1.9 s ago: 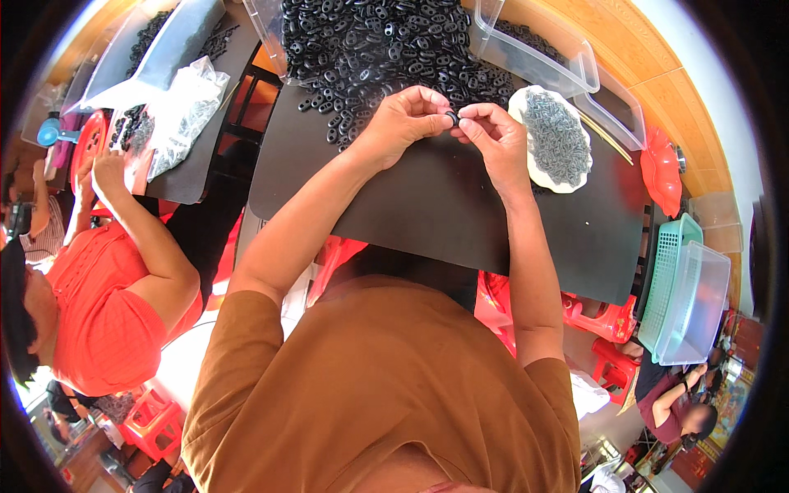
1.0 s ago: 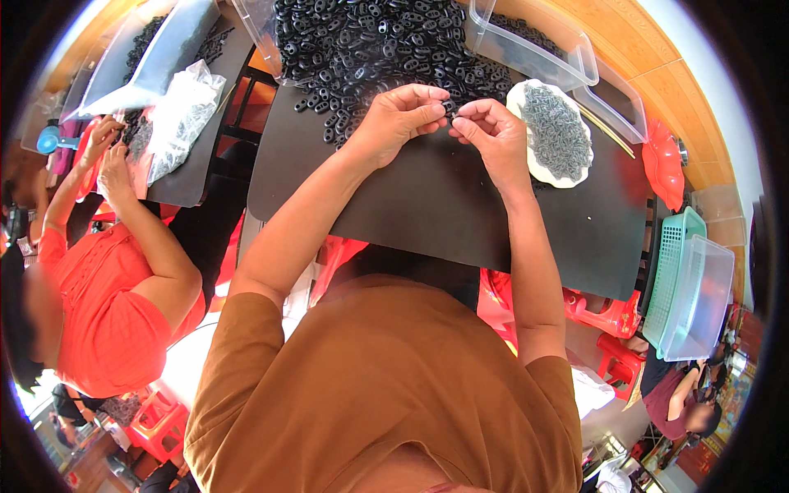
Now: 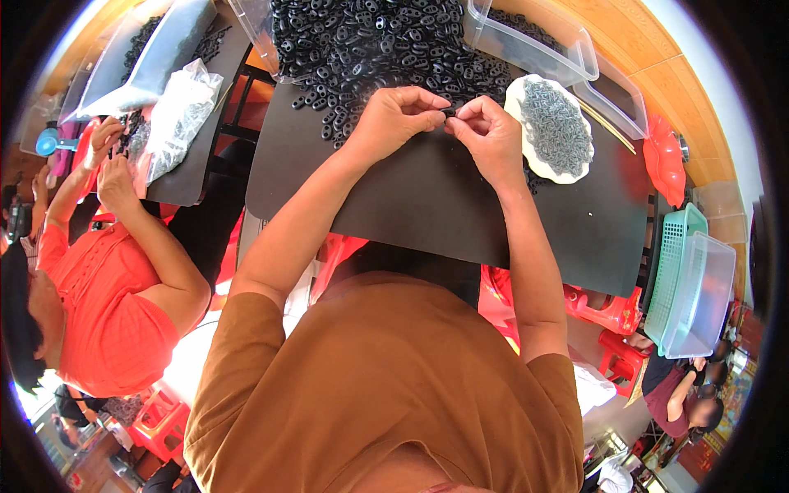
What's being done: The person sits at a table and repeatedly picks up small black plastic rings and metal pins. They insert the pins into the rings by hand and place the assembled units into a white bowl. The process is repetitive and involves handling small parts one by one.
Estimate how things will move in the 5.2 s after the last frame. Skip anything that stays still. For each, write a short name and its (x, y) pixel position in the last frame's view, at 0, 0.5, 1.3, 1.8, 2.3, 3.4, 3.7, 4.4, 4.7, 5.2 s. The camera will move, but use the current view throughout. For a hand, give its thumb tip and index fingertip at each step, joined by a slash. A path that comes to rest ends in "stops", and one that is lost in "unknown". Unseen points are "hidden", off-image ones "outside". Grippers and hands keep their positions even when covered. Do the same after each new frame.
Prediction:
black plastic oval ring: (450, 112) (444, 122) (445, 128) (446, 127) hidden hidden hidden hidden hidden hidden
left hand: (439, 117)/(443, 107) (436, 122)/(440, 116) (435, 126)/(441, 120) (437, 126)/(442, 118) (434, 122)/(438, 115) (433, 108)/(434, 102) (434, 102)/(435, 98) (433, 141)/(437, 138) (446, 135)/(449, 131) (442, 127)/(446, 124)
right hand: (451, 120)/(460, 120) (447, 128)/(454, 118) (451, 130)/(453, 125) (452, 133)/(453, 127) (548, 30)/(551, 22) (525, 115)/(525, 106) (519, 113)/(520, 106) (594, 130)/(597, 126) (601, 151)/(608, 152) (606, 155)/(605, 152)

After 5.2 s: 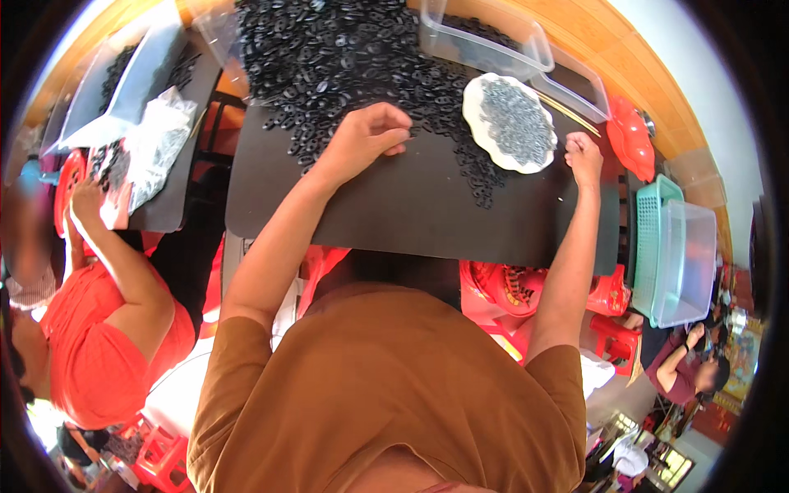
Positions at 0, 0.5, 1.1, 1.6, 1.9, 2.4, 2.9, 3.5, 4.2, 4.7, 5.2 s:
left hand: (405, 133)/(408, 130) (402, 142)/(406, 135) (396, 148)/(398, 138) (409, 116)/(413, 117) (415, 114)/(416, 110) stops
right hand: (570, 142)/(568, 139) (569, 137)/(574, 139) (573, 142)/(570, 140) (534, 107)/(527, 103) (434, 105)/(427, 106) (431, 109)/(430, 108) (434, 107)/(436, 104) (435, 107)/(436, 105) (436, 105)/(437, 103) (433, 108)/(434, 105) (431, 110)/(429, 104)

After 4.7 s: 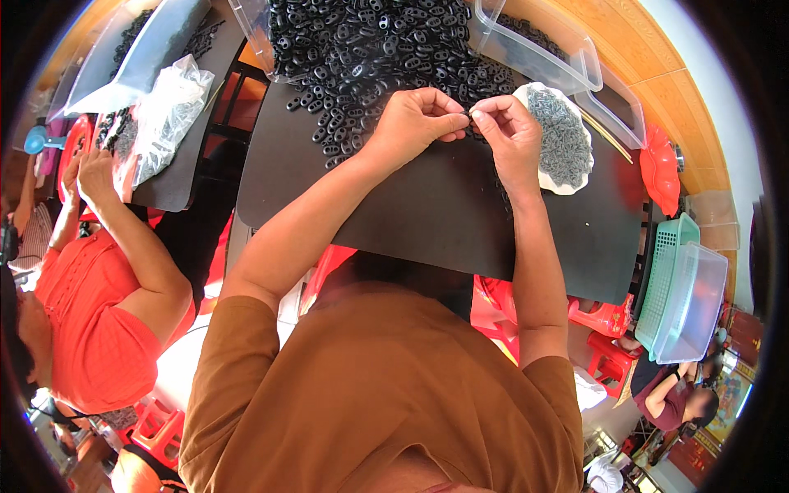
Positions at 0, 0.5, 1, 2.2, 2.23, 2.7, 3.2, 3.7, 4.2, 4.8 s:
black plastic oval ring: hidden hidden hidden hidden hidden hidden hidden hidden (446, 92) (462, 111)
left hand: (463, 119)/(458, 117) (462, 118)/(457, 115) (461, 120)/(458, 116) (459, 108)/(456, 108) (458, 107)/(456, 106) (427, 100)/(428, 94) (434, 127)/(440, 110) (437, 113)/(441, 105) (434, 88)/(441, 79) (455, 113)/(459, 104)

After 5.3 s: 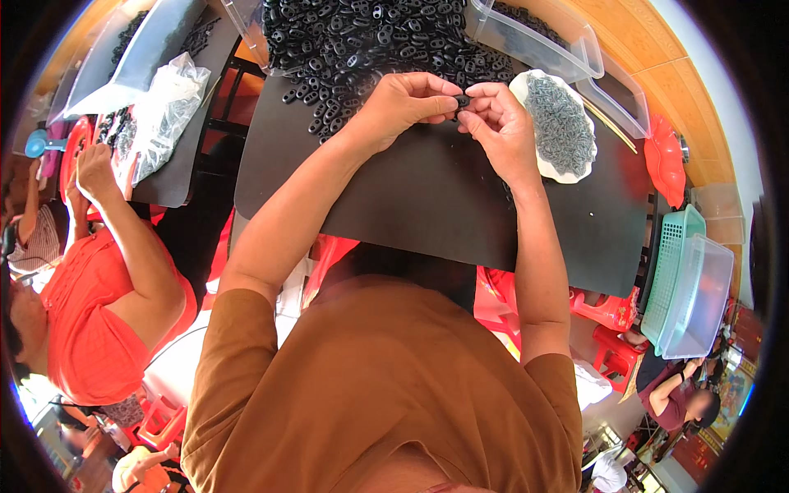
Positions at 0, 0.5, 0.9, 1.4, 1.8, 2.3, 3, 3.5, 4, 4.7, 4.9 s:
small black plastic insert: (462, 110) (454, 112) (455, 120) (454, 119) (452, 116) (451, 120) (451, 125) (454, 117) (459, 109) stops
black plastic oval ring: (462, 100) (453, 107) (454, 118) (452, 117) (450, 116) (449, 119) (449, 123) (450, 114) (454, 106) (451, 99) (451, 100)
left hand: (453, 102)/(455, 95) (444, 109)/(447, 103) (441, 118)/(448, 112) (443, 115)/(447, 108) (443, 115)/(445, 108) (440, 116)/(443, 110) (439, 122)/(441, 114) (441, 115)/(440, 107) (445, 112)/(445, 103) (446, 101)/(440, 96) (446, 100)/(441, 95)
right hand: (463, 113)/(467, 97) (451, 115)/(457, 100) (452, 124)/(456, 108) (457, 125)/(460, 108) (455, 121)/(461, 114) (455, 121)/(459, 117) (448, 136)/(457, 126) (452, 124)/(457, 121) (461, 113)/(465, 108) (465, 109)/(468, 101) (462, 111)/(460, 99)

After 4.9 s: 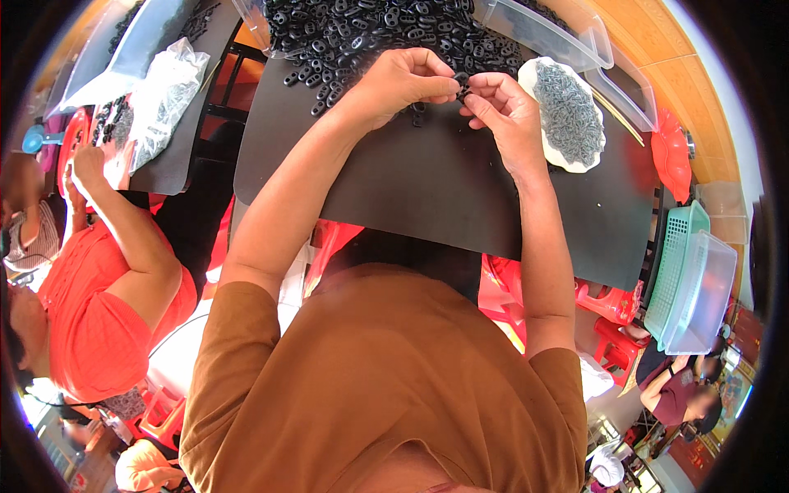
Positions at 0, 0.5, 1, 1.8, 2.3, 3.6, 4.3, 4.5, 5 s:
black plastic oval ring: (461, 81) (461, 84) (465, 122) stops
left hand: (454, 84)/(448, 79) (458, 90)/(458, 77) (435, 84)/(443, 72) (461, 85)/(461, 78) (464, 82)/(461, 77) (464, 85)/(467, 80) (465, 82)/(468, 74) (462, 80)/(463, 75) (463, 92)/(465, 81)

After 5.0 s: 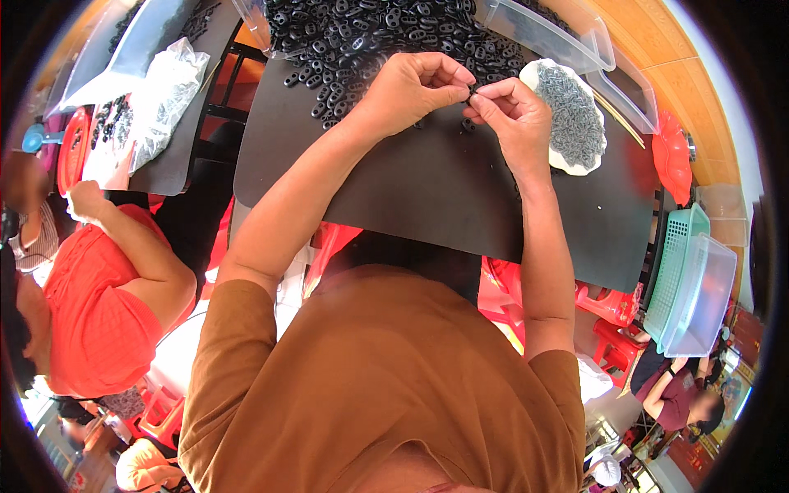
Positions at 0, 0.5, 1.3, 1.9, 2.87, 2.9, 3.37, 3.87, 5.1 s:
small black plastic insert: (473, 90) (469, 92) (517, 79) (517, 79) (487, 87) stops
black plastic oval ring: (467, 126) (467, 126) (467, 126) (472, 83) (477, 96) (478, 97) (479, 86) (473, 77) (478, 88)
left hand: (464, 93)/(467, 83) (461, 88)/(463, 79) (469, 114)/(478, 98) (466, 91)/(474, 82) (472, 103)/(478, 93) (473, 105)/(479, 93) (467, 88)/(474, 76) (461, 80)/(473, 70) (468, 89)/(474, 80)
right hand: (476, 97)/(478, 96) (477, 96)/(478, 94) (521, 83)/(524, 83) (521, 84)/(524, 82) (493, 90)/(495, 86) stops

